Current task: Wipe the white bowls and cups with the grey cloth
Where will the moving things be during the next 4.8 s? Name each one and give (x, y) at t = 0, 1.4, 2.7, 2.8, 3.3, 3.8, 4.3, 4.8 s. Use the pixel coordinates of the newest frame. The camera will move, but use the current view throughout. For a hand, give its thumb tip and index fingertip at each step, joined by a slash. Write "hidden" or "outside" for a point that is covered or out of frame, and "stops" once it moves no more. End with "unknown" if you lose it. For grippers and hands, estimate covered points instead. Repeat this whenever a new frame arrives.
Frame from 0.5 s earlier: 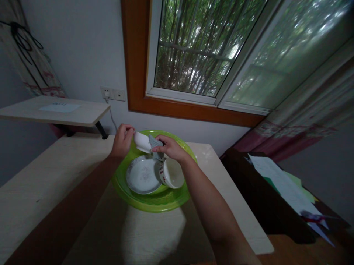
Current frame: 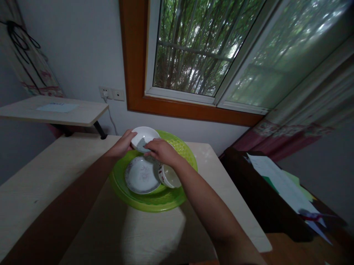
right hand: (145, 155)/(143, 151) (138, 161)/(143, 149) (136, 167)/(143, 160) (135, 168)/(138, 158) (137, 164)/(146, 148) (134, 169)/(134, 150) (139, 161)/(148, 152) (134, 171)/(135, 149)

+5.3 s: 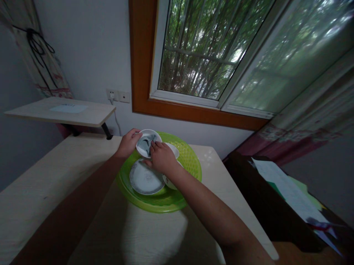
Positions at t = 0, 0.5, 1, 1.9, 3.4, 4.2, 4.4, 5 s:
grey cloth: (148, 143) (142, 145) (149, 145) (143, 147) (145, 151) (144, 146) (145, 149) (147, 155)
right hand: (143, 163)/(150, 149) (139, 168)/(138, 152) (144, 153)/(154, 155) (145, 157)/(139, 149) (143, 165)/(142, 156) (143, 163)/(141, 152) (148, 161)/(144, 155) (148, 150)/(142, 153)

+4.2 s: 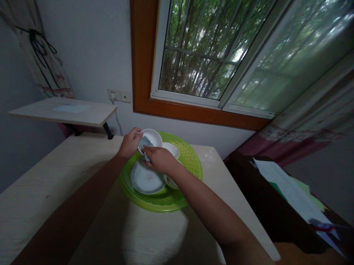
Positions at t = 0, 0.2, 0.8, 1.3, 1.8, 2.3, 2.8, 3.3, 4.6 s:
grey cloth: (145, 145) (146, 148) (148, 154) (143, 152) (147, 156) (146, 149) (151, 148) (146, 150) hidden
right hand: (145, 163)/(143, 151) (150, 160)/(145, 154) (150, 149)/(143, 153) (144, 158)/(139, 147) (146, 155)/(145, 157) (140, 171)/(141, 148) (142, 164)/(152, 156) (144, 161)/(142, 152) unknown

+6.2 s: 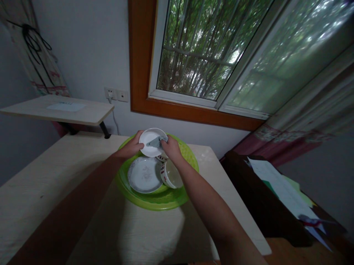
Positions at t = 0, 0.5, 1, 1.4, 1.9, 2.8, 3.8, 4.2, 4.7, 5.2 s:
small white bowl with colorful prints: (153, 142) (151, 149) (154, 141) (152, 147) (153, 141) (152, 146) (151, 141) stops

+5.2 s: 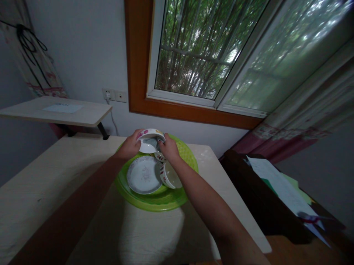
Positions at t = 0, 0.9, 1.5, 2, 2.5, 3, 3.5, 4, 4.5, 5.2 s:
small white bowl with colorful prints: (150, 141) (151, 141) (149, 141) (148, 138) (147, 137) (144, 135) (143, 134) (149, 138) stops
grey cloth: (154, 142) (154, 141) (157, 136) (159, 133) (155, 137) (156, 131) (155, 134) (161, 136) (159, 138) (157, 142)
left hand: (141, 142)/(145, 130) (143, 142)/(145, 130) (140, 144)/(148, 132) (138, 138)/(142, 128) (137, 138)/(141, 127) (135, 136)/(138, 125) (134, 136)/(136, 125) (137, 142)/(146, 129) (138, 144)/(149, 131) (139, 143)/(146, 131)

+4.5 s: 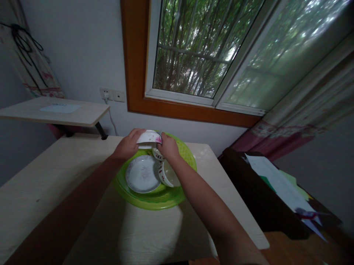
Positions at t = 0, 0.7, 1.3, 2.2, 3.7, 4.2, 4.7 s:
left hand: (136, 144)/(147, 131) (137, 143)/(144, 130) (141, 140)/(140, 130) (139, 138)/(139, 131) (135, 145)/(145, 128) (137, 142)/(141, 125) (136, 143)/(143, 129)

